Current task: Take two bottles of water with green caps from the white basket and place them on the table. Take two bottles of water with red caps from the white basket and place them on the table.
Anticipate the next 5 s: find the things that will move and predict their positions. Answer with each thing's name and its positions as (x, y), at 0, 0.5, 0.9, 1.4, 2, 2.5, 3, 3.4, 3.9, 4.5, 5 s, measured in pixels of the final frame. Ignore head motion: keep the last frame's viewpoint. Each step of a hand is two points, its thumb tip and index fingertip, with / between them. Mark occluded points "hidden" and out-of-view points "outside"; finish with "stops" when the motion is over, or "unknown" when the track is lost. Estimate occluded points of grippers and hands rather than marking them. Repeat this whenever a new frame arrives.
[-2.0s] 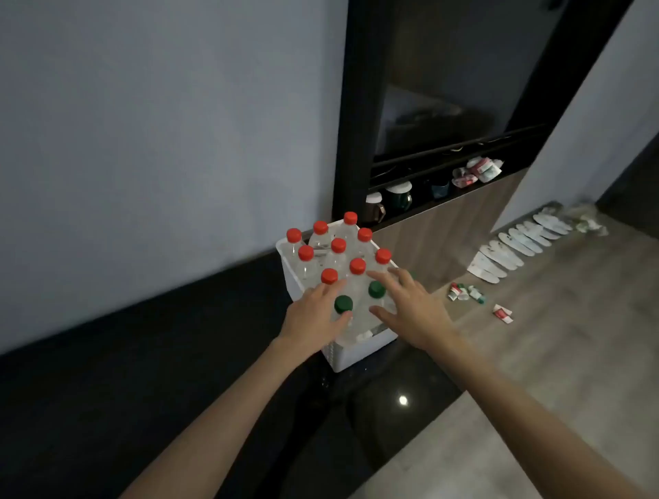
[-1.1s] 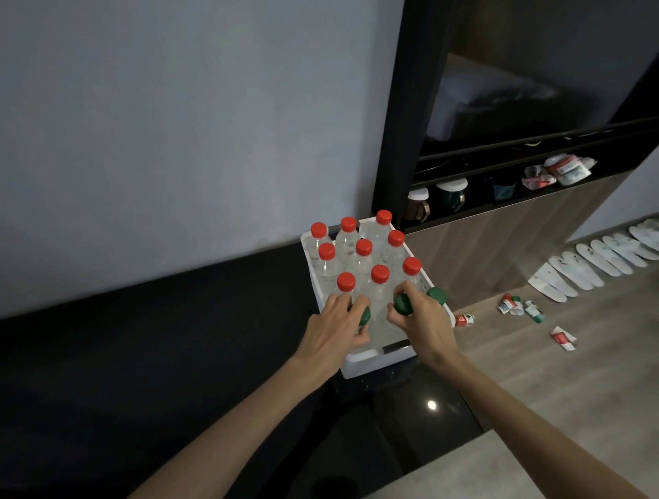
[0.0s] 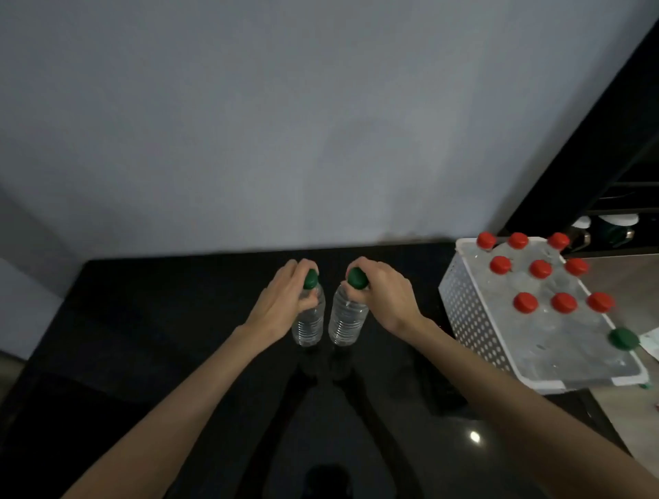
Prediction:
green-capped water bottle: (309, 314) (296, 323) (286, 310) stops
red-capped water bottle: (492, 284) (492, 284) (492, 284) (492, 284) (490, 281) (505, 272) (483, 250) (369, 345) (313, 351) (313, 348) (296, 343)
red-capped water bottle: (563, 281) (563, 281) (563, 281) (563, 281) (558, 284) (598, 259) (559, 235) (439, 304) (373, 296) (351, 281) (349, 280)
left hand: (315, 297)/(316, 275) (301, 307)/(297, 287) (346, 276)/(349, 242) (544, 257)/(547, 234) (511, 286)/(499, 261) (527, 255)/(521, 248) (516, 212)/(507, 196) (390, 315)/(377, 308) (331, 341)/(319, 329) (326, 334)/(304, 306) (459, 272)/(453, 250)
right hand: (344, 284)/(350, 278) (333, 292)/(337, 282) (389, 277)/(387, 258) (587, 263)/(579, 246) (561, 275)/(564, 268) (608, 231)/(619, 228) (572, 196)/(584, 189) (436, 271)/(442, 263) (365, 276)/(365, 265) (348, 263)/(341, 247) (499, 264)/(485, 245)

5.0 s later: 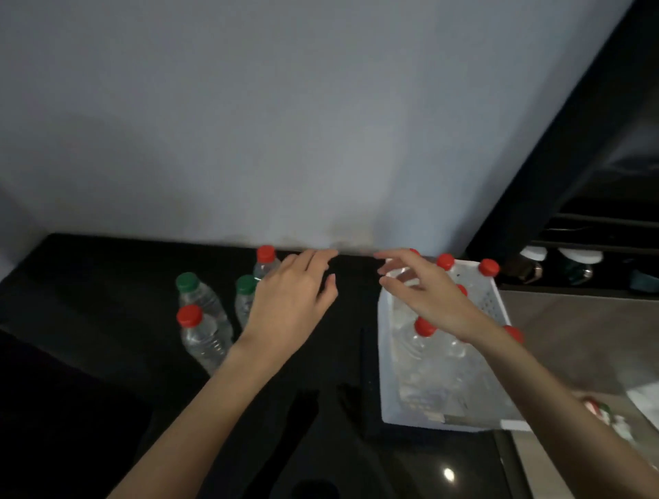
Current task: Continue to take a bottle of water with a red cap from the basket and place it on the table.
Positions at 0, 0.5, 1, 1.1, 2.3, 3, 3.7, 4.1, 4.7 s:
red-capped water bottle: (417, 349) (417, 349) (417, 357) (414, 356) (276, 355) (252, 358) (250, 348) (240, 340) (240, 340)
red-capped water bottle: (507, 340) (507, 340) (490, 357) (490, 360) (341, 312) (299, 323) (295, 295) (308, 286) (308, 286)
left hand: (329, 281)/(330, 257) (443, 336)/(446, 314) (437, 342)/(434, 332) (432, 343)/(429, 334) (287, 330)/(281, 319) (251, 335)/(243, 324) (243, 334)/(230, 294) (325, 295)/(320, 264) (461, 306)/(473, 277)
right hand: (381, 279)/(372, 257) (502, 333)/(500, 306) (490, 335)/(498, 333) (486, 338)/(496, 333) (327, 282)/(336, 268) (291, 303)/(292, 285) (295, 272)/(292, 247) (388, 261)/(385, 245) (472, 337)/(471, 319)

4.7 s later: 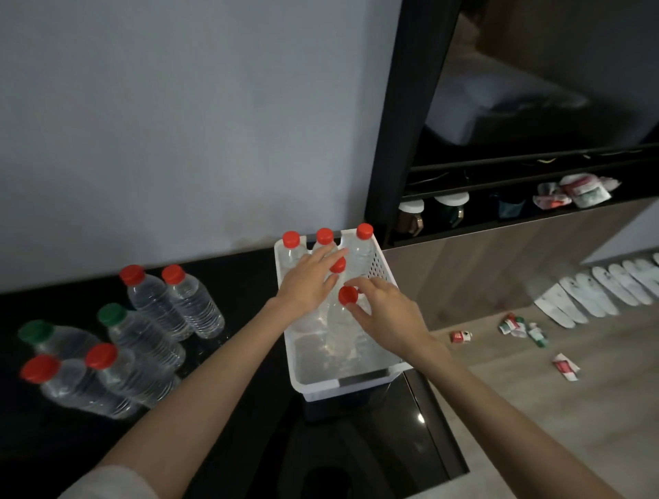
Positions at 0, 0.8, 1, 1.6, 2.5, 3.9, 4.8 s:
red-capped water bottle: (335, 283) (314, 305) (303, 293) (194, 297) (180, 334) (175, 327) (175, 327)
red-capped water bottle: (344, 322) (345, 322) (346, 301) (238, 260) (221, 285) stops
red-capped water bottle: (324, 245) (324, 245) (324, 245) (324, 245) (324, 245) (325, 266) (334, 261)
left hand: (341, 274)/(347, 245) (316, 291)/(316, 277) (302, 266)/(300, 248) (184, 268)/(174, 245) (177, 313)/(165, 299) (302, 251)/(299, 232) (302, 235)/(293, 230)
right hand: (346, 301)/(346, 284) (338, 302)/(349, 290) (333, 270)/(349, 267) (222, 220)/(229, 205) (209, 273)/(208, 256) (321, 251)/(313, 235) (332, 234)/(334, 217)

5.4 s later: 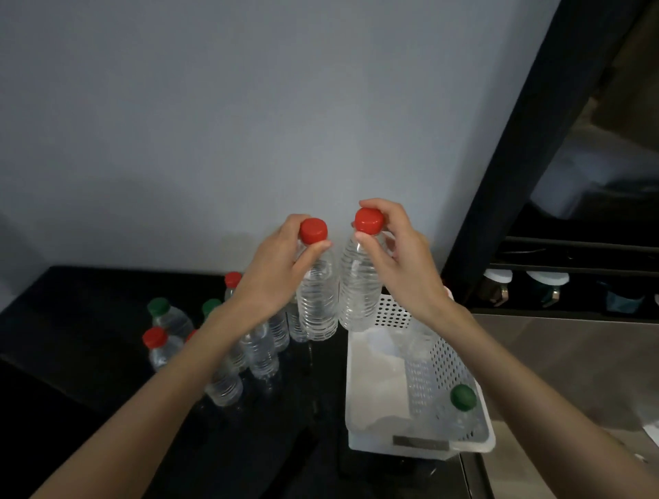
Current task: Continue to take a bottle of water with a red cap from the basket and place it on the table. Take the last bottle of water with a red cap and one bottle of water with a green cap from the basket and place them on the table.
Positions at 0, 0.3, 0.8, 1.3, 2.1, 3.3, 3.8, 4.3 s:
green-capped water bottle: (449, 412) (449, 412) (449, 412) (449, 412) (449, 412) (451, 400) (430, 353) (202, 452)
red-capped water bottle: (317, 283) (255, 344) (234, 397) (237, 391) (235, 386) stops
red-capped water bottle: (361, 274) (293, 323) (269, 378) (267, 371) (269, 361) stops
red-capped water bottle: (420, 337) (420, 337) (420, 337) (420, 337) (420, 337) (411, 341) (364, 316) (139, 407)
left hand: (330, 240)/(318, 226) (261, 307)/(257, 294) (239, 370)/(233, 364) (240, 367)/(236, 347) (388, 301)/(385, 272) (424, 325)/(419, 311) (364, 293)/(355, 279) (123, 376)/(102, 364)
right hand: (357, 235)/(362, 206) (280, 291)/(284, 266) (253, 357)/(257, 336) (256, 358)/(256, 341) (419, 351)/(415, 329) (444, 373)/(459, 375) (419, 314)/(432, 304) (183, 381)/(216, 358)

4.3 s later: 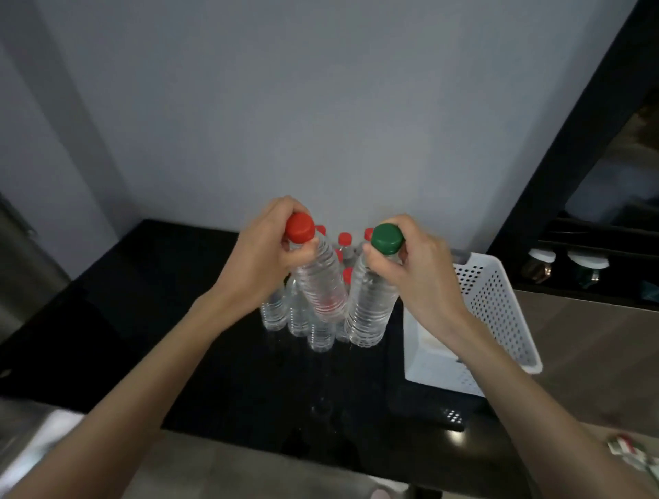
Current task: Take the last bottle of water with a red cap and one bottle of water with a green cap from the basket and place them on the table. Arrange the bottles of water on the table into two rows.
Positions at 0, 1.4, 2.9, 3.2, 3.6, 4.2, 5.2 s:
green-capped water bottle: (374, 289) (272, 320) (278, 323) stops
red-capped water bottle: (273, 310) (273, 310) (199, 276) (161, 259) (141, 243) (146, 245) (160, 208)
red-capped water bottle: (316, 271) (230, 312) (154, 277) (117, 254) (105, 238) (116, 242) (133, 204)
left hand: (318, 242)/(310, 231) (233, 296)/(232, 284) (148, 258)/(143, 247) (111, 236)/(106, 227) (100, 223)/(96, 215) (105, 242)/(99, 218) (136, 202)/(124, 187)
right hand: (362, 246)/(376, 240) (268, 302)/(276, 292) (173, 249)/(178, 238) (136, 232)/(141, 224) (116, 219)/(125, 213) (120, 243)/(130, 217) (140, 204)/(153, 184)

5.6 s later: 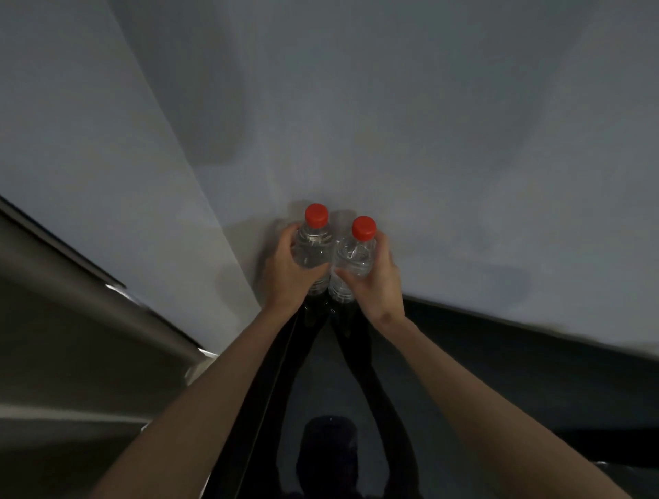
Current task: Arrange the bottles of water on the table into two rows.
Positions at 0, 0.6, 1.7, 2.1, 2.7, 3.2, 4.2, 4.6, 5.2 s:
green-capped water bottle: outside outside outside outside outside outside (371, 416) (317, 326) (304, 290)
red-capped water bottle: outside outside outside outside outside outside (541, 495) (420, 325) (384, 270)
left hand: (336, 262)/(307, 226) (323, 268)/(310, 235) outside outside outside outside (398, 441)/(404, 417) (326, 321)/(323, 302) (307, 269)/(305, 252)
right hand: (334, 268)/(365, 227) (338, 272)/(365, 241) outside outside outside outside (548, 448)/(561, 425) (428, 295)/(435, 276) (386, 243)/(397, 224)

